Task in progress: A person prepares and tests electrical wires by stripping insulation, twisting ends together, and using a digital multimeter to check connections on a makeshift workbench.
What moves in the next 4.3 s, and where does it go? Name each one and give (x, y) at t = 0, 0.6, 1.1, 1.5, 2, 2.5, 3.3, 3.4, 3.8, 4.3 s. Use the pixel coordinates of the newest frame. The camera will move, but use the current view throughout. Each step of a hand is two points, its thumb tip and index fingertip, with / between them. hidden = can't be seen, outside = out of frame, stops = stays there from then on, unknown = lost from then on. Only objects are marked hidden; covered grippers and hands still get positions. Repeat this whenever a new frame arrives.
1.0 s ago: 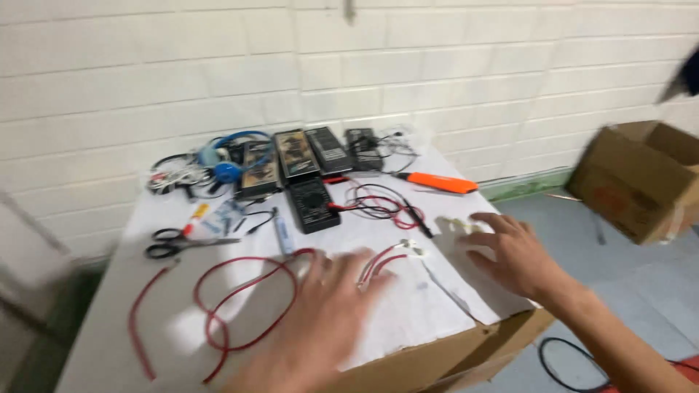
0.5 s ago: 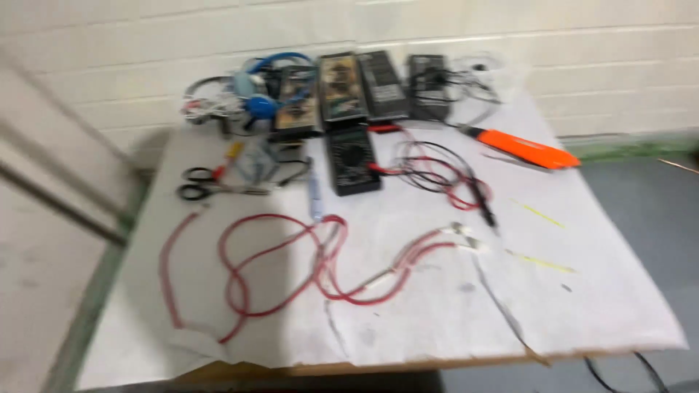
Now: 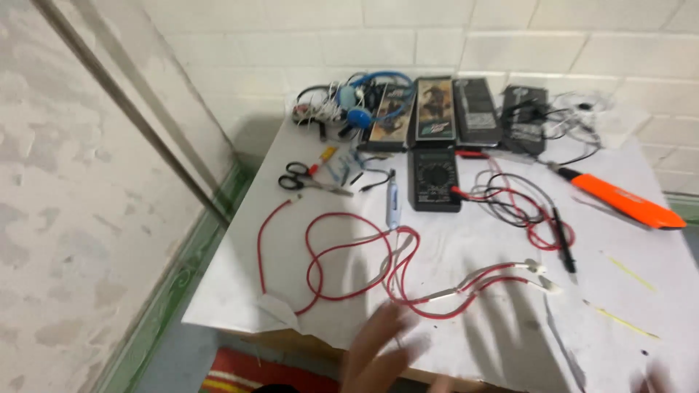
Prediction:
light blue craft knife: (392, 203) (392, 203) (392, 203) (392, 203) (447, 245) (530, 308) (504, 298) (505, 295) (509, 298) (521, 299)
left hand: (452, 377)/(425, 343) (276, 281)/(238, 264) (299, 292)/(304, 274) (287, 281)/(296, 233) (296, 256)/(288, 235) (481, 332)/(461, 284) (456, 312)/(457, 302) (454, 311)/(455, 303) (454, 311)/(454, 303) (444, 311)/(449, 303)
right hand: (652, 364)/(619, 359) outside (626, 273)/(620, 268) (580, 237)/(593, 208) (403, 199)/(407, 192) (550, 355)/(563, 322) (524, 330)/(526, 310) (526, 329)/(529, 307) (537, 335)/(532, 309) (536, 337)/(536, 305)

